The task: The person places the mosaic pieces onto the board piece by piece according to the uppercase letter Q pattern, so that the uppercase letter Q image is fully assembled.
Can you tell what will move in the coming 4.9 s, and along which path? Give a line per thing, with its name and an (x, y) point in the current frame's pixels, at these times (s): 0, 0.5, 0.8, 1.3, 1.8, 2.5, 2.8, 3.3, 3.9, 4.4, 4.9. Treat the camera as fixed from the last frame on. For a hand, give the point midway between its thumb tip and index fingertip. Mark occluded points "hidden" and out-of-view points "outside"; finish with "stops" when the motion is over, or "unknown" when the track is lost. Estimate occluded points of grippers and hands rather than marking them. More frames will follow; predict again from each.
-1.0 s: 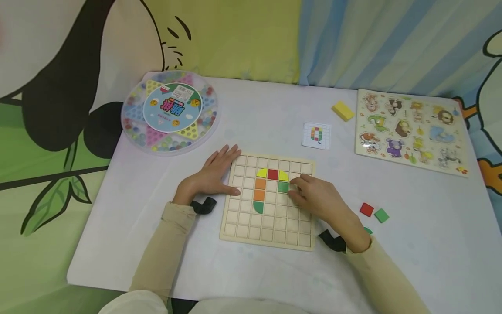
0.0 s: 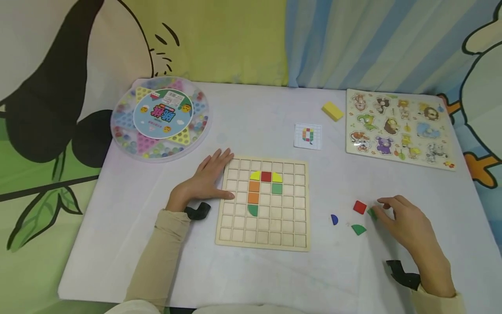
green square tile: (373, 213) (376, 211) (376, 208) (338, 198) (301, 198) (276, 199) stops
green quarter-circle tile: (358, 229) (358, 229) (358, 229) (358, 229) (358, 229) (358, 229) (358, 229) (358, 229) (358, 229) (358, 227) (353, 219)
right hand: (375, 209) (378, 219) (378, 215) (341, 204) (302, 203) (276, 205) (275, 205) (292, 199) (345, 211) (354, 232) (348, 223)

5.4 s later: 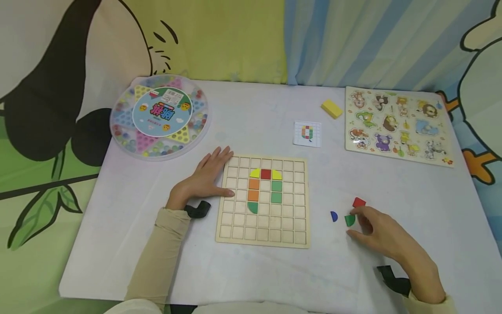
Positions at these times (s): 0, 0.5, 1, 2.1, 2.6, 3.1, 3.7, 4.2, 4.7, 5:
green quarter-circle tile: (350, 220) (348, 223) (346, 221) (277, 208) stops
red square tile: (359, 203) (359, 203) (359, 203) (359, 203) (359, 203) (359, 203) (359, 203) (358, 203) (356, 200) (332, 200)
right hand: (348, 227) (347, 229) (345, 226) (274, 213) (271, 213) (271, 213) (316, 204) (363, 210) (360, 207) (337, 207)

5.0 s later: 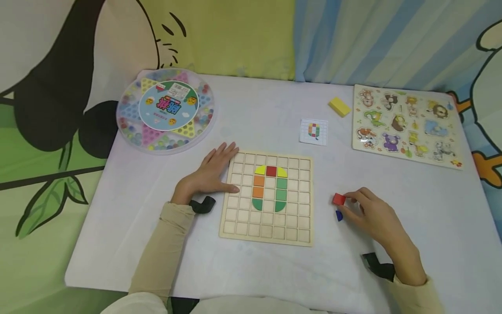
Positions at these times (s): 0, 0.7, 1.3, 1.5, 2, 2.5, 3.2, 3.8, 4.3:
red square tile: (338, 200) (286, 203) (268, 205) stops
blue semicircle tile: (340, 215) (340, 215) (340, 215) (340, 215) (340, 215) (340, 215) (337, 205) (343, 201) (323, 207)
right hand: (343, 207) (288, 208) (269, 210) (269, 210) (287, 207) (334, 213) (339, 209) (343, 204) (323, 211)

